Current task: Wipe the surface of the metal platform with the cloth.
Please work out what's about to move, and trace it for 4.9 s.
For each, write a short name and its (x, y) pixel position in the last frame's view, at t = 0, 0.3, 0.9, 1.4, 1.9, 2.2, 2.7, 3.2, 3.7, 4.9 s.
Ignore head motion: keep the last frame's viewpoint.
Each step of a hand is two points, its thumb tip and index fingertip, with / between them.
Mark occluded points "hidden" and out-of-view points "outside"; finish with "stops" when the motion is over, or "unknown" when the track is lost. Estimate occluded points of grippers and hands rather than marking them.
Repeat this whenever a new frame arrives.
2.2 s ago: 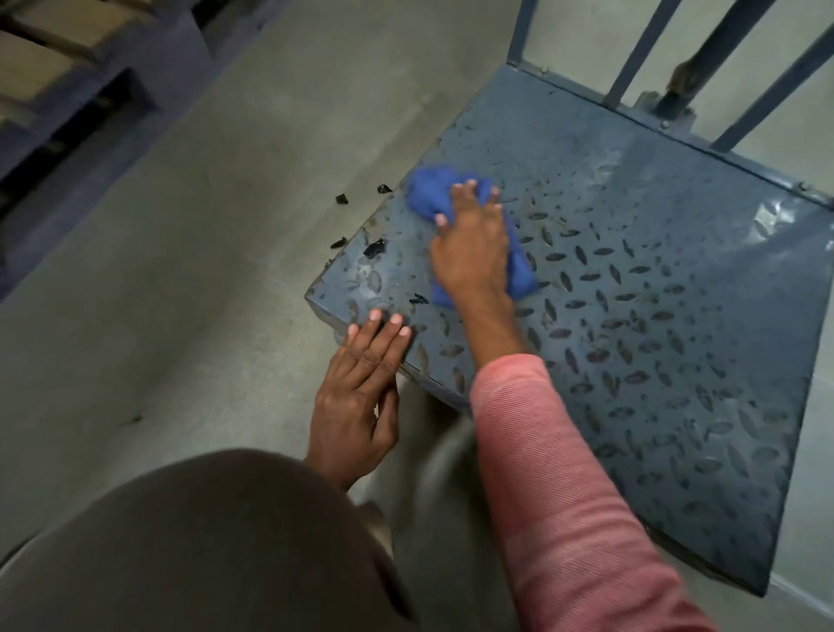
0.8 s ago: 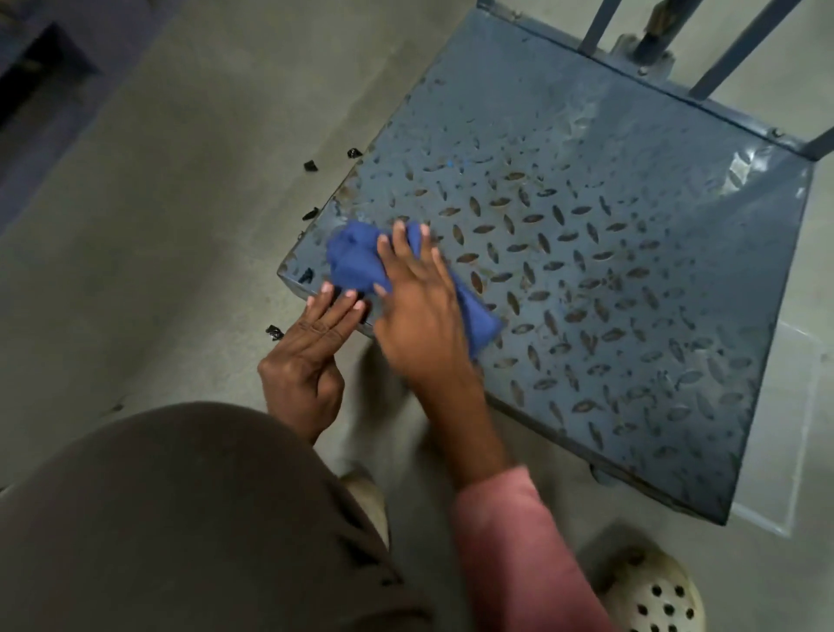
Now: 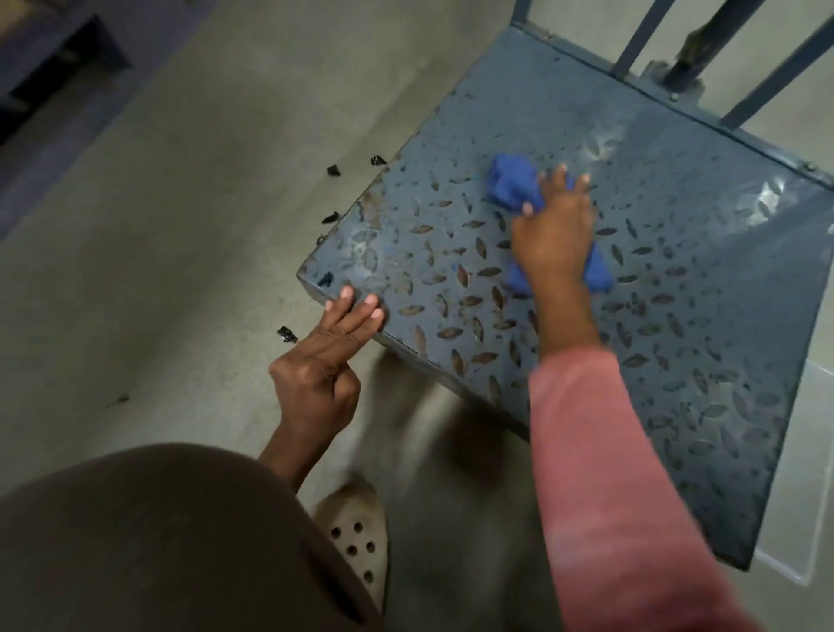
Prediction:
blue cloth: (547, 228) (468, 253) (458, 192) (363, 279) (423, 218) (431, 219) (420, 275) (373, 267) (411, 349) (485, 345)
left hand: (337, 342)/(367, 314) (333, 343)/(367, 314) (333, 342)/(366, 315) (324, 363)/(365, 313) (331, 356)/(368, 312) (332, 358)/(370, 314) (331, 363)/(368, 312) (336, 375)/(374, 314) (318, 366)/(346, 308) (351, 383)/(381, 315)
right hand: (530, 206)/(546, 171) (460, 260)/(455, 201) (429, 179)/(438, 137) (344, 286)/(308, 247) (415, 221)/(383, 168) (428, 237)/(385, 179) (409, 298)/(377, 245) (329, 259)/(336, 217) (395, 348)/(402, 316) (448, 338)/(474, 297)

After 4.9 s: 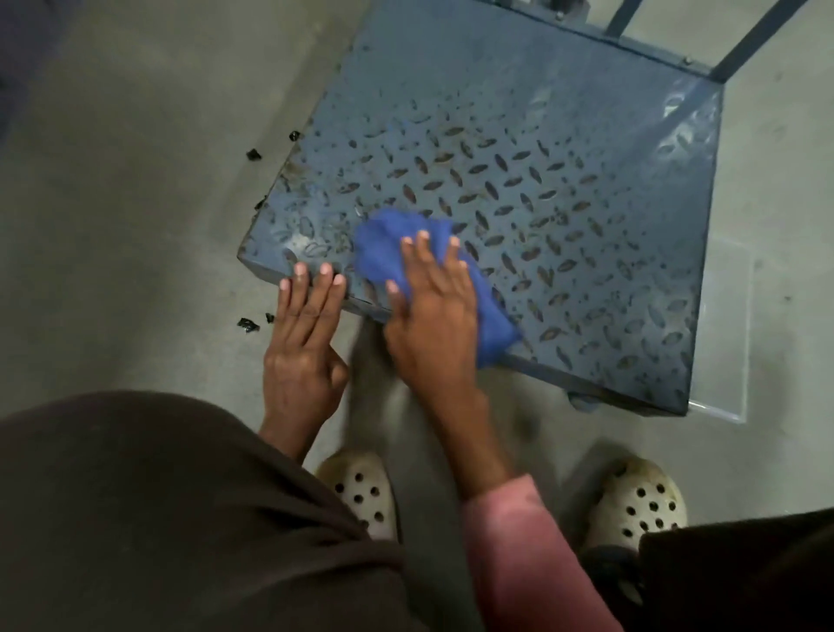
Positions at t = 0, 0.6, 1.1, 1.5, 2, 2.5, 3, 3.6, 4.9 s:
blue cloth: (430, 280) (455, 265) (437, 270) (453, 262) (439, 267) (460, 253) (376, 229) (313, 184) (320, 231)
left hand: (317, 347)/(329, 277) (311, 348)/(319, 278) (292, 344)/(295, 268) (297, 346)/(295, 267) (296, 342)/(295, 270) (302, 312)/(295, 268) (270, 344)/(274, 269) (254, 338)/(280, 273) (378, 397)/(434, 313)
right hand: (394, 280)/(411, 239) (423, 267)/(433, 219) (419, 270)/(408, 223) (444, 263)/(438, 215) (437, 277)/(421, 222) (449, 275)/(434, 217) (383, 249)/(343, 199) (295, 186)/(272, 148) (333, 248)/(294, 206)

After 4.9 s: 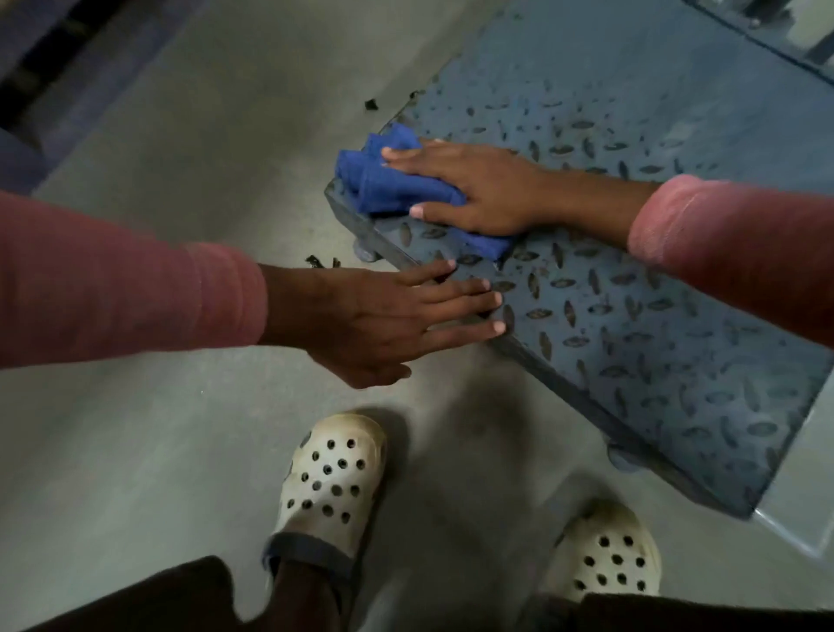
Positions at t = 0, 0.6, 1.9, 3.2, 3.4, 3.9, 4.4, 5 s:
blue cloth: (410, 189) (400, 207) (495, 155) (400, 213) (366, 193) (414, 216) (370, 227) (389, 203)
left hand: (410, 370)/(496, 307) (462, 394)/(503, 320) (281, 253)/(368, 194) (422, 97)/(460, 78) (421, 97)/(459, 77) (420, 98)/(460, 78) stops
right hand: (417, 210)/(394, 157) (424, 226)/(362, 220) (480, 172)/(466, 123) (358, 224)/(364, 166) (335, 213)/(321, 159) (386, 226)/(404, 165) (363, 250)/(360, 183) (369, 200)/(363, 150)

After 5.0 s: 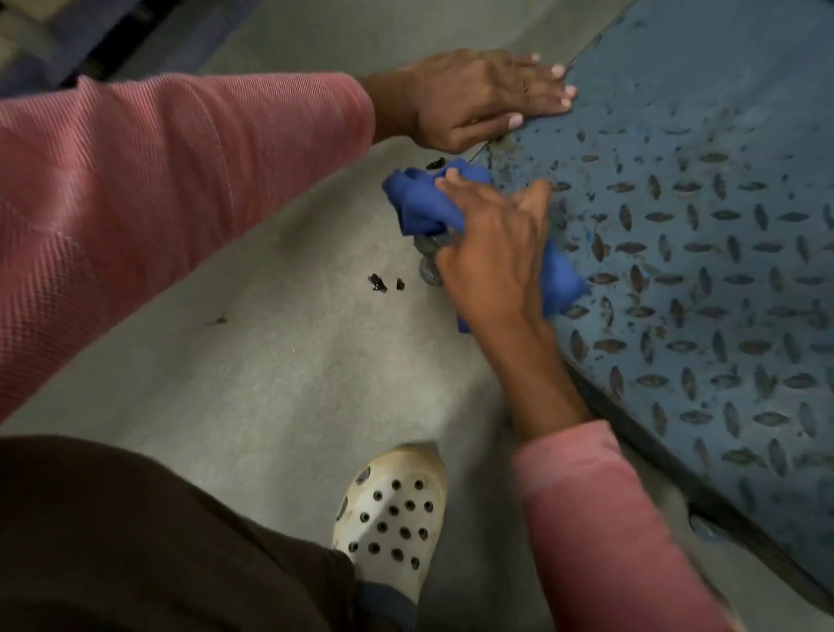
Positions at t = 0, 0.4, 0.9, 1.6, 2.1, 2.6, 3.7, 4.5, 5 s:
blue cloth: (478, 237) (581, 312) (630, 275) (514, 253) (719, 408) (725, 419) (793, 383) outside (828, 193)
left hand: (532, 124)/(578, 105) (530, 129)/(578, 103) (522, 129)/(576, 97) (516, 135)/(567, 97) (571, 294)/(552, 208) (661, 368)/(674, 291) (773, 309)/(786, 227) (791, 252)/(789, 179) (794, 182)/(780, 132)
right hand: (457, 233)/(454, 176) (571, 309)/(575, 246) (622, 264)/(641, 208) (496, 255)/(489, 197) (677, 383)/(776, 375) (691, 427)/(763, 378) (786, 359)/outside outside outside

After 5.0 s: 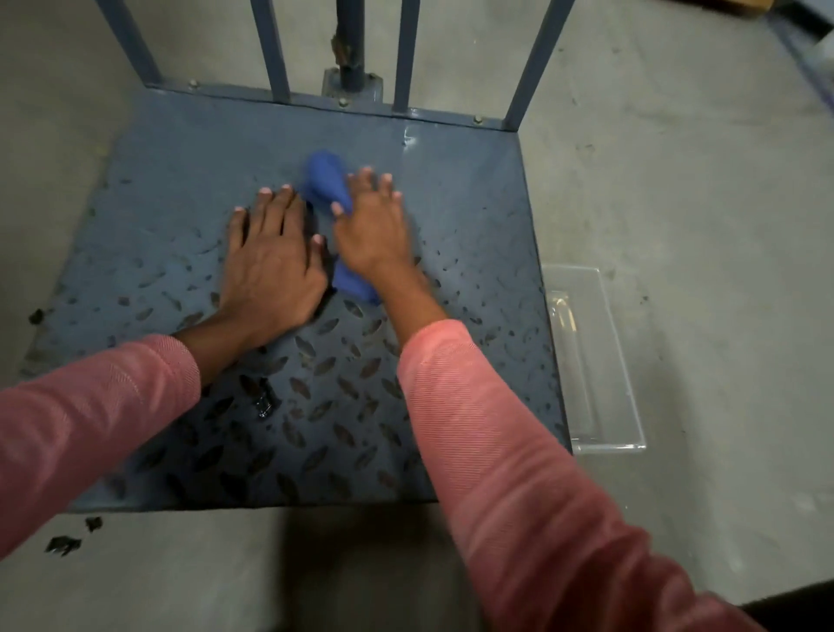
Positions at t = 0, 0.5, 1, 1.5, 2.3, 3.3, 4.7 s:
blue cloth: (352, 224) (424, 229) (529, 250) (506, 262) (376, 195) (411, 181) (329, 237)
left hand: (314, 238)/(291, 205) (318, 240)/(293, 199) (339, 242)/(333, 203) (407, 226)/(385, 191) (343, 218)/(320, 172) (245, 253)/(188, 208) (223, 335)/(174, 278)
right hand: (343, 209)/(358, 177) (386, 212)/(403, 178) (508, 231)/(516, 199) (481, 232)/(496, 203) (338, 169)/(346, 158) (366, 151)/(383, 139) (271, 232)/(277, 194)

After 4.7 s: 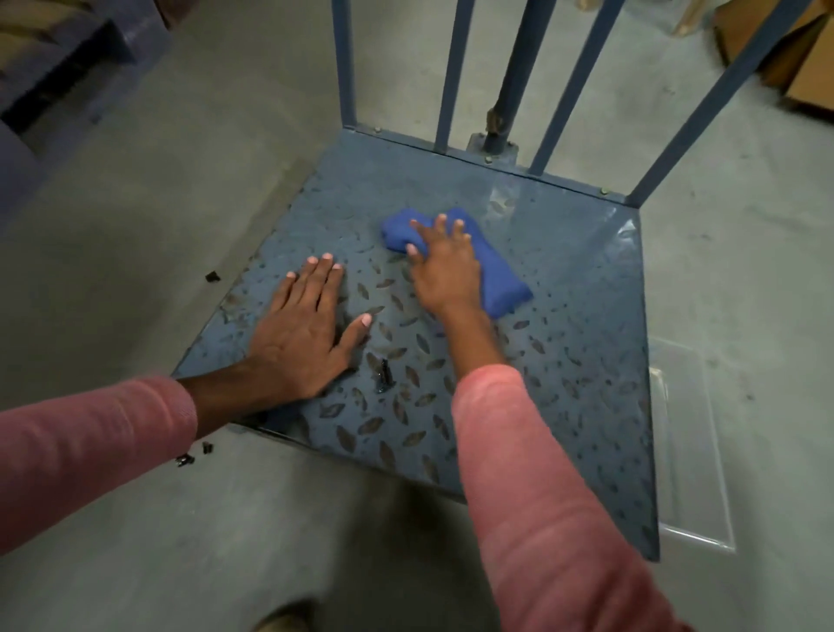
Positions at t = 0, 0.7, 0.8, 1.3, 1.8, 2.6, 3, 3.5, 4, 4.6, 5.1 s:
blue cloth: (459, 261) (449, 268) (367, 249) (272, 242) (636, 328) (529, 358) (492, 355) (259, 294) (291, 293) (250, 389) (530, 489)
left hand: (366, 315)/(334, 265) (358, 320)/(323, 269) (336, 341)/(305, 285) (321, 348)/(291, 296) (358, 359)/(335, 305) (353, 366)/(321, 307) (326, 382)/(299, 320) (237, 402)/(186, 352) (239, 409)/(219, 361) (260, 425)/(247, 381) (289, 432)/(286, 386)
right hand: (416, 246)/(426, 218) (405, 249)/(419, 226) (324, 233)/(334, 211) (272, 216)/(264, 213) (617, 300)/(623, 284) (475, 335)/(490, 308) (470, 320)/(482, 305) (204, 272)/(223, 260) (285, 278)/(282, 265) (252, 407)/(249, 351) (501, 517)/(502, 454)

